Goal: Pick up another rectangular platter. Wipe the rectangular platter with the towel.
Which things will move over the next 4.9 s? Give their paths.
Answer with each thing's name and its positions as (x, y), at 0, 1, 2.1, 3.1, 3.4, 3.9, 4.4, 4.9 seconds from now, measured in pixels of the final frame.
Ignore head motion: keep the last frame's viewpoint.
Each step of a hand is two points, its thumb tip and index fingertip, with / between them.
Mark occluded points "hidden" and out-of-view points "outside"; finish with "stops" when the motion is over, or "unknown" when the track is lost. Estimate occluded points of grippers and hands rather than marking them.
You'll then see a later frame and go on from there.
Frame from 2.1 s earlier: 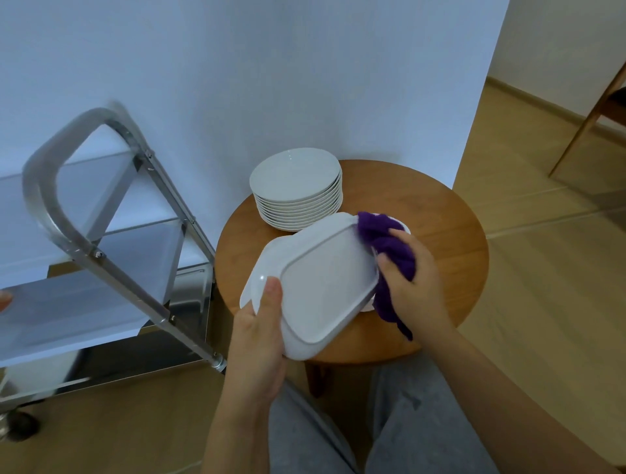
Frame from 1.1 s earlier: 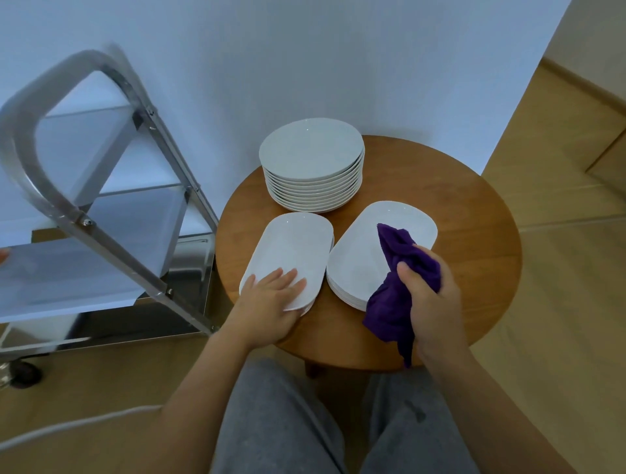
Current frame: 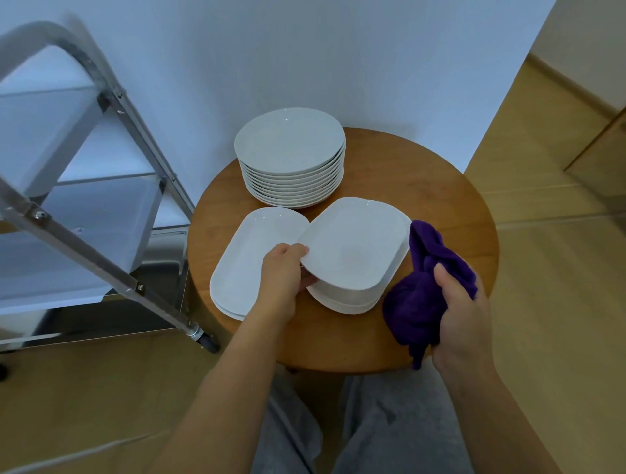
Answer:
purple towel: (423, 288) (350, 303) (367, 299) (382, 309) (407, 296) (394, 304) (416, 260) (405, 290)
white rectangular platter: (352, 242) (384, 286) (341, 254) (304, 280) (320, 292) (370, 393) (340, 284) (344, 294)
left hand: (303, 245)/(307, 246) (287, 271)/(317, 278) (254, 279)/(276, 291) (276, 306)/(285, 306) (293, 294)/(286, 290) (341, 336)/(343, 329) (265, 284)/(258, 268) (219, 262)/(285, 242)
right hand: (432, 262)/(444, 249) (300, 309)/(291, 255) (323, 312)/(365, 286) (353, 305)/(385, 291) (379, 302)/(399, 265) (363, 299)/(368, 265) (399, 246)/(427, 239) (380, 303)/(370, 293)

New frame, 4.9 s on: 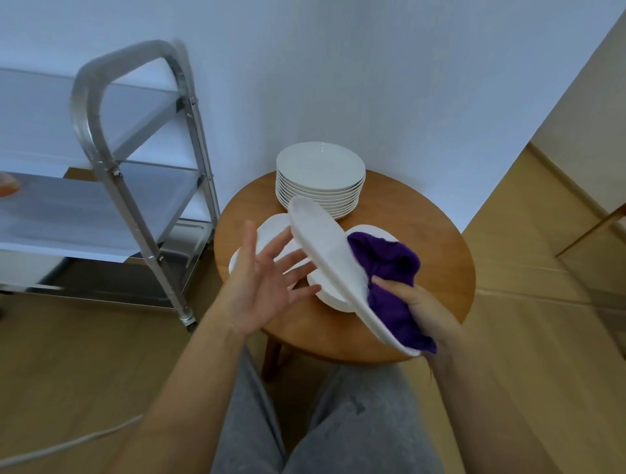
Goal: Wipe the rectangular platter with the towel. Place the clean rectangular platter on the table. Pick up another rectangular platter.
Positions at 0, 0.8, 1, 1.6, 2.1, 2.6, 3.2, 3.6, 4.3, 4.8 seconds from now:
purple towel: (389, 281) (390, 223) (320, 245) (368, 291) (366, 281) (366, 286) (367, 286) (368, 284) (404, 283) (360, 265)
white rectangular platter: (344, 274) (345, 297) (328, 298) (294, 240) (285, 205) (286, 241) (276, 250) (267, 246) stops
white rectangular platter: (358, 256) (358, 256) (358, 256) (358, 256) (358, 256) (358, 256) (358, 256) (358, 256) (356, 248) (371, 240)
left hand: (266, 222)/(310, 226) (306, 229)/(297, 238) (300, 235)/(311, 235) (253, 201)/(260, 199) (280, 199)/(283, 197) (271, 287)/(273, 282) (240, 271)/(245, 274) (320, 254)/(303, 256) (315, 255)/(310, 255) (324, 239)/(332, 253)
right hand: (370, 283)/(362, 283) (369, 230)/(403, 183) (313, 271)/(332, 235) (372, 275)/(378, 255) (375, 269)/(386, 250) (377, 271)/(390, 253) (379, 268)/(391, 253) (376, 266)/(391, 252) (419, 264)/(430, 252) (350, 267)/(381, 237)

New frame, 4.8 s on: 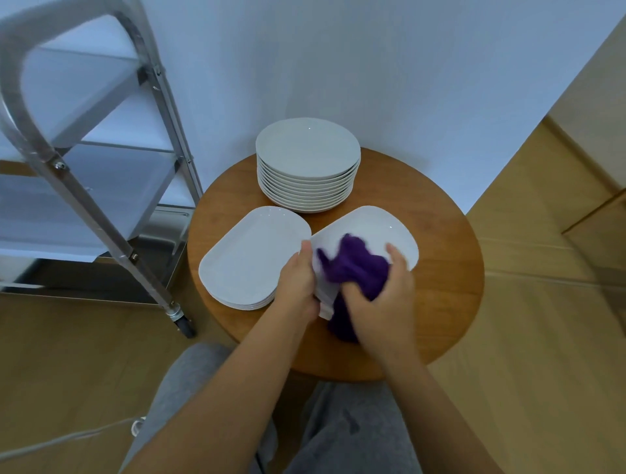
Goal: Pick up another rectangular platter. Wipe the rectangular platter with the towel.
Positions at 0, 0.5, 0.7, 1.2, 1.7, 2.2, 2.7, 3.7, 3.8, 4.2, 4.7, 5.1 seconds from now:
purple towel: (352, 274) (311, 281) (318, 268) (397, 262) (299, 288) (377, 305) (443, 284) (400, 297) (405, 285) (366, 307) (358, 328) (352, 334)
white rectangular platter: (364, 250) (368, 284) (380, 291) (331, 314) (348, 265) (324, 277) (325, 297) (308, 290) (314, 286) (349, 266) (314, 297) (308, 285)
left hand: (310, 239)/(321, 253) (264, 254)/(297, 257) (278, 254)/(304, 263) (256, 250)/(269, 268) (256, 233)/(282, 253) (254, 243)/(243, 239) (272, 304)/(283, 262) (257, 280)/(258, 241) (264, 276)/(257, 235) (293, 277)/(287, 273) (265, 217)/(292, 213) (255, 225)/(261, 230)
right hand: (340, 277)/(377, 239) (284, 276)/(299, 227) (297, 247)/(316, 209) (402, 242)/(437, 208) (276, 362)/(281, 280) (369, 294)/(401, 238) (454, 271)/(455, 235) (391, 292)/(387, 237) (398, 271)/(404, 230) (364, 292)/(375, 264) (355, 313)/(369, 269) (356, 336)/(408, 300)

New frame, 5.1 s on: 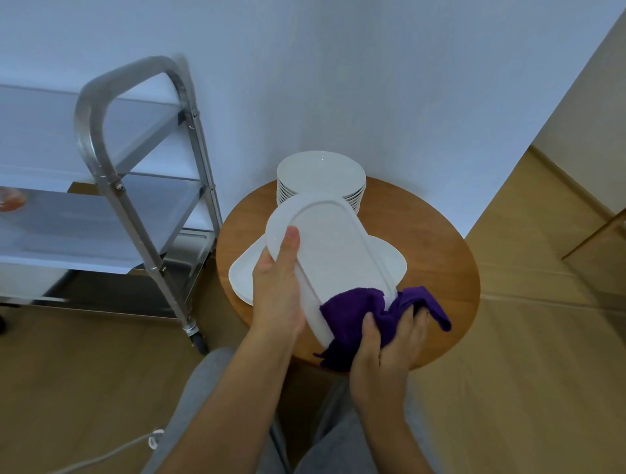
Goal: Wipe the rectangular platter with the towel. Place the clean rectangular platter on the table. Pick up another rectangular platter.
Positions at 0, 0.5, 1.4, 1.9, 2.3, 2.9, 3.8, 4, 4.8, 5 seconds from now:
purple towel: (364, 318) (339, 250) (373, 298) (373, 292) (377, 287) (385, 286) (394, 286) (398, 258) (346, 292) (377, 275)
white rectangular platter: (331, 269) (342, 298) (303, 232) (270, 258) (274, 261) (268, 255) stops
white rectangular platter: (389, 260) (389, 260) (389, 260) (389, 260) (389, 260) (389, 260) (360, 245) (360, 244) (377, 284) (362, 296)
left hand: (290, 225)/(293, 229) (307, 247)/(320, 253) (316, 253)/(312, 228) (316, 263)/(310, 232) (323, 247)/(304, 237) (321, 284)/(314, 292) (323, 254)/(325, 263) (320, 247)/(325, 256) (296, 264)/(306, 271) (293, 254)/(298, 272)
right hand: (368, 315)/(410, 292) (328, 237)/(357, 200) (386, 273)/(390, 269) (386, 269)/(397, 263) (391, 267)/(396, 261) (402, 266)/(403, 260) (411, 268)/(413, 260) (397, 254)/(398, 231) (321, 250)/(325, 248) (360, 225)/(367, 225)

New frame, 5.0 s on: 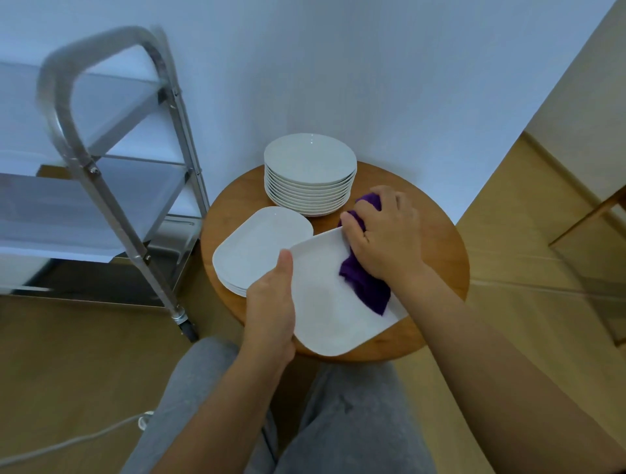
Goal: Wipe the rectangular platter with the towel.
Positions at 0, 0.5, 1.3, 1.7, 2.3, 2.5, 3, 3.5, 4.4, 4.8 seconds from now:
purple towel: (366, 262) (366, 267) (345, 262) (360, 291) (340, 310) (345, 316) (386, 263) (352, 256) (330, 304) (318, 279)
white rectangular platter: (344, 288) (340, 258) (321, 235) (341, 243) (318, 333) (316, 333) (322, 254) (343, 236) (326, 257) (318, 290)
left hand: (278, 241)/(284, 260) (281, 238)/(291, 250) (255, 200)/(293, 214) (293, 263)/(287, 236) (317, 303)/(332, 273) (311, 311)/(331, 277) (271, 253)/(277, 219) (295, 257)/(290, 236) (299, 213)/(302, 234) (287, 226)/(306, 250)
right hand: (349, 210)/(357, 210) (345, 249)/(382, 226) (330, 286)/(335, 263) (375, 259)/(369, 234) (311, 330)/(287, 225) (316, 314)/(292, 254) (384, 242)/(387, 205) (359, 235)/(388, 210) (344, 279)/(379, 249) (305, 265)/(324, 214)

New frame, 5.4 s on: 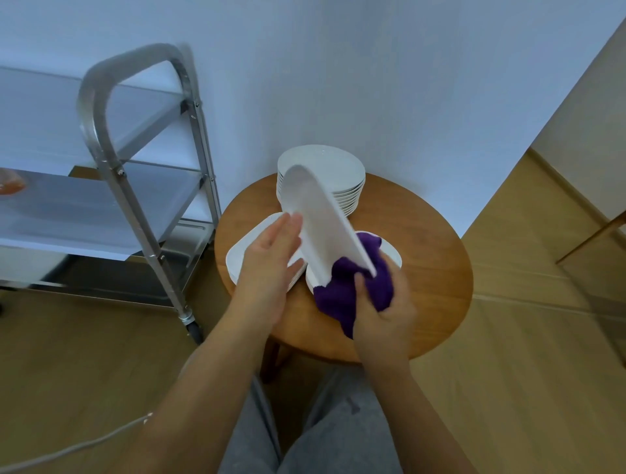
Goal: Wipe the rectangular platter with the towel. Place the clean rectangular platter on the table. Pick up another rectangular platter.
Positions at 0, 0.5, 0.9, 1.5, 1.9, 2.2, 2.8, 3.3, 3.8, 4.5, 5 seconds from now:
purple towel: (354, 285) (336, 305) (356, 303) (351, 299) (349, 298) (361, 300) (385, 305) (394, 307) (397, 300) (378, 275) (317, 294)
white rectangular platter: (325, 225) (319, 240) (277, 247) (277, 253) (280, 252) (276, 246) stops
white rectangular platter: (383, 252) (383, 252) (383, 252) (383, 252) (383, 252) (383, 252) (383, 252) (383, 252) (366, 245) (377, 251) hidden
left hand: (296, 210)/(289, 206) (280, 261)/(286, 262) (245, 231)/(247, 246) (244, 239)/(237, 245) (249, 237)/(239, 238) (328, 272)/(319, 279) (313, 272)/(304, 271) (309, 282)/(306, 289) (314, 268)/(323, 274) (318, 266)/(342, 267) unknown
right hand: (343, 276)/(374, 244) (352, 269)/(362, 268) (368, 273)/(381, 269) (360, 274)/(372, 270) (358, 273)/(368, 270) (373, 274)/(380, 272) (400, 283)/(406, 282) (414, 284)/(415, 283) (395, 294)/(418, 274) (356, 300)/(374, 254) (288, 303)/(281, 268)

